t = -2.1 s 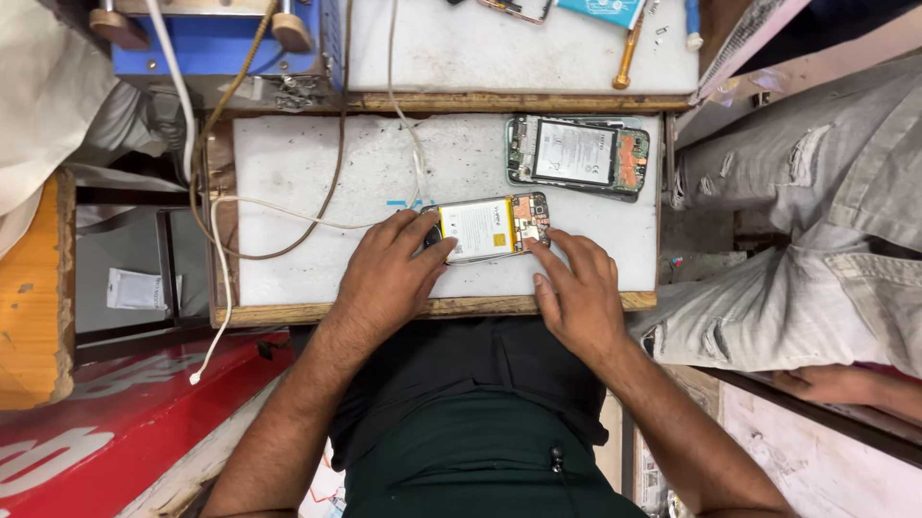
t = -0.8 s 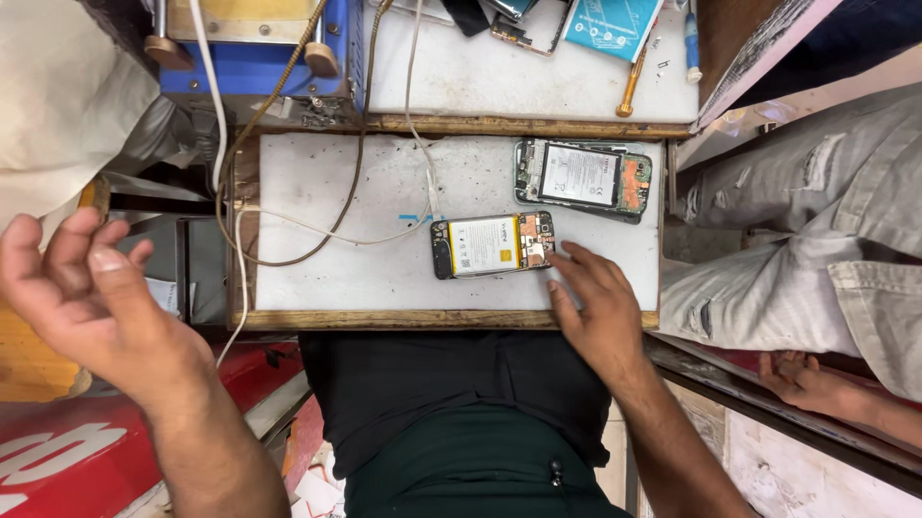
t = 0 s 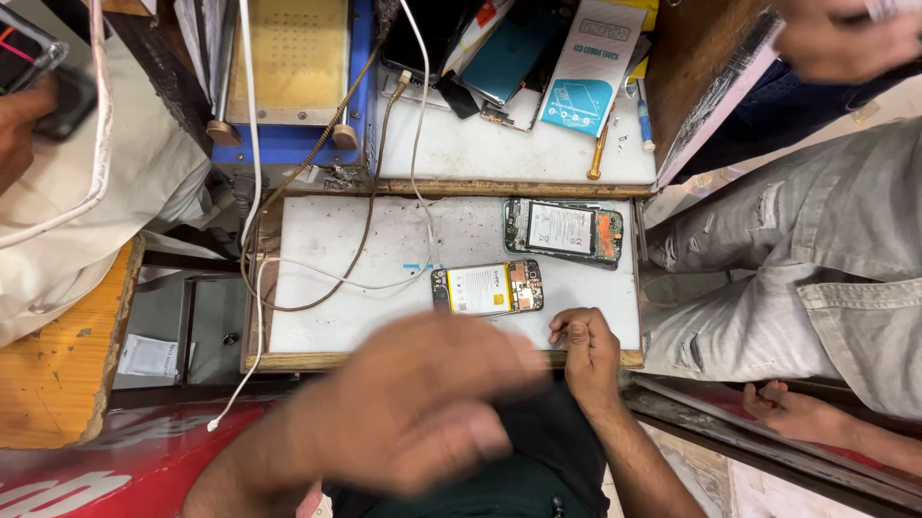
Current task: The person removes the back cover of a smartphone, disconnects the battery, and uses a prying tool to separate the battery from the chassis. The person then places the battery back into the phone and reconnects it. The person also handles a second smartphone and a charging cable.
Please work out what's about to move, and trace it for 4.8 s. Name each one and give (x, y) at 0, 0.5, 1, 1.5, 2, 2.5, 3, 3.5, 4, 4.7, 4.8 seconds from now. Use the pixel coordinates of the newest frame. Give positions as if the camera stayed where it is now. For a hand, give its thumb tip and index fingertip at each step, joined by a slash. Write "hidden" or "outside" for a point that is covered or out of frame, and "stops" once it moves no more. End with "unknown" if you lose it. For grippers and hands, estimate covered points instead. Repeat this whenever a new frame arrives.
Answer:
silver smartphone with green wallpaper: hidden (751, 293) (751, 293) (751, 293) (738, 295) (581, 309) (564, 309) (609, 306) (602, 324) (587, 325) (579, 323)
white charging cable: (303, 266) (303, 266) (303, 266) (303, 266) (303, 266) (303, 266) (303, 266) (303, 266) (303, 266) (250, 289) (207, 298)
left hand: (464, 428)/(493, 381) outside (473, 345)/(478, 300) (448, 332)/(452, 286) (470, 355)/(476, 337) (519, 377)/(512, 324) (513, 369)/(505, 318) (471, 334)/(485, 270) (368, 310)/(359, 282) (335, 282)/(330, 279) (291, 274)/(281, 275)
right hand: (571, 318)/(563, 322) (574, 320)/(570, 312) (587, 324)/(571, 332) (589, 324)/(590, 307) (744, 330)/(709, 271) (629, 339)/(558, 282) (604, 334)/(544, 284) (605, 327)/(605, 286) (608, 338)/(601, 289) (608, 320)/(585, 293) (595, 318)/(572, 292)

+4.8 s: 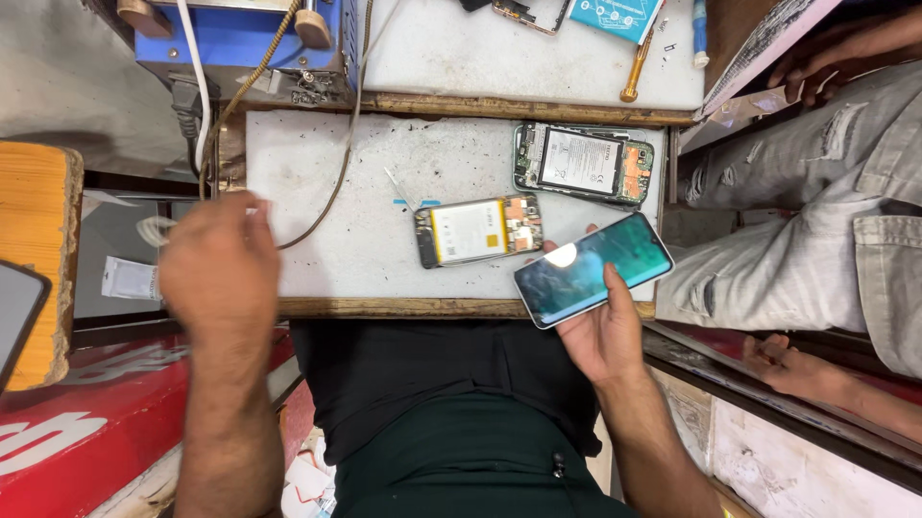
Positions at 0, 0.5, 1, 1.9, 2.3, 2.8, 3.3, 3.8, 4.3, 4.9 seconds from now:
open smartphone with yellow-edged battery: (478, 230) (478, 230) (478, 230) (478, 230) (478, 230) (478, 230) (478, 230) (478, 230) (478, 230) (454, 227)
silver smartphone with green wallpaper: (594, 270) (550, 340) (560, 338) (538, 256) (521, 266) (559, 264) (565, 272) (562, 268) (557, 266) (559, 260)
white charging cable: (161, 230) (475, 307) (571, 210) (240, 264) (211, 218) (234, 224) (244, 212) (243, 204) (241, 196) (240, 185)
left hand: (262, 202)/(250, 204) (322, 330)/(344, 316) (418, 392)/(434, 350) (378, 282)/(373, 269) (376, 249)/(375, 230) (376, 243)/(380, 231) (379, 241)/(380, 230) (382, 253)/(386, 236) (367, 244)/(387, 233) (424, 265)/(427, 229)
right hand: (609, 262)/(585, 230) (561, 327)/(509, 310) (576, 329)/(516, 318) (590, 220)/(513, 202) (564, 231)/(494, 210) (601, 239)/(541, 202) (600, 250)/(546, 214) (593, 241)/(542, 212) (590, 234)/(531, 227) (593, 227)/(537, 210)

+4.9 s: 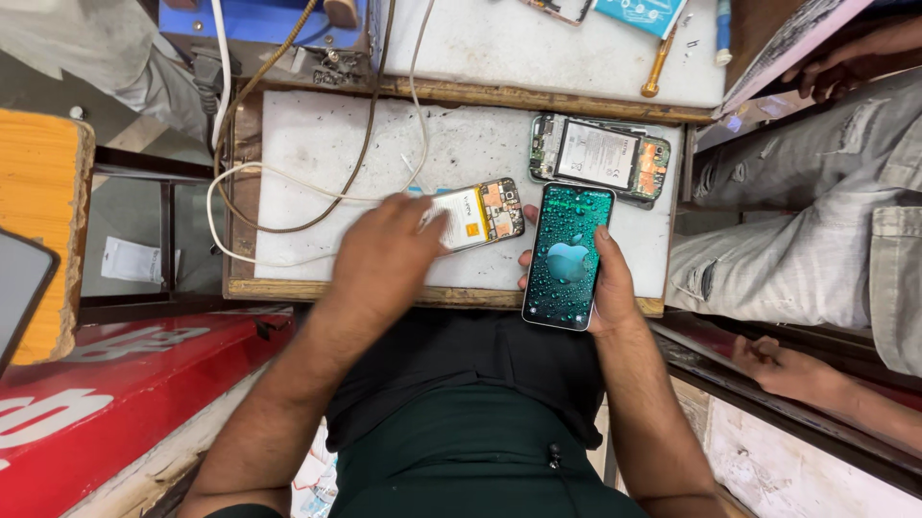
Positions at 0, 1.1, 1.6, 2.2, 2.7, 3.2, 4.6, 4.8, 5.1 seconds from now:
open smartphone with yellow-edged battery: (467, 217) (375, 156) (370, 168) stops
silver smartphone with green wallpaper: (568, 256) (566, 242) (518, 222) (529, 219) (587, 239) (578, 223) (551, 245) stops
white charging cable: (256, 165) (195, 210) stops
black and yellow glue tube: hidden hidden hidden hidden hidden hidden hidden outside (443, 215)
left hand: (434, 255)/(438, 220) (409, 209)/(402, 169) (462, 236)/(417, 172) (499, 230)/(508, 180) (547, 265)/(588, 233) (549, 243)/(575, 208) unknown
right hand: (605, 223)/(547, 205) (637, 221)/(567, 183) (623, 242)/(591, 187) (531, 246)/(547, 205) (538, 256)/(606, 231) (536, 244)/(590, 229) (532, 249)/(605, 237) (546, 242)/(612, 231) (553, 247)/(615, 238)

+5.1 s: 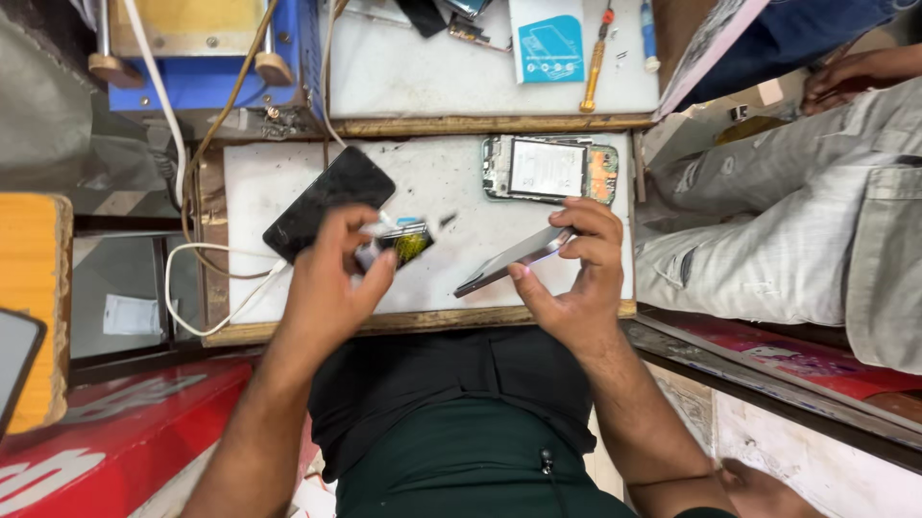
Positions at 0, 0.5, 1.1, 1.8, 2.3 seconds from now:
black and yellow glue tube: (403, 243) hidden hidden (364, 270) (379, 266)
left hand: (392, 253)/(371, 217) (429, 245)/(419, 235) (455, 247)/(442, 209) (481, 283)/(471, 267) (385, 300)/(362, 259)
right hand: (514, 261)/(568, 246) (518, 264)/(566, 252) (542, 271)/(568, 259) (510, 262)/(558, 245) (490, 279)/(539, 257)

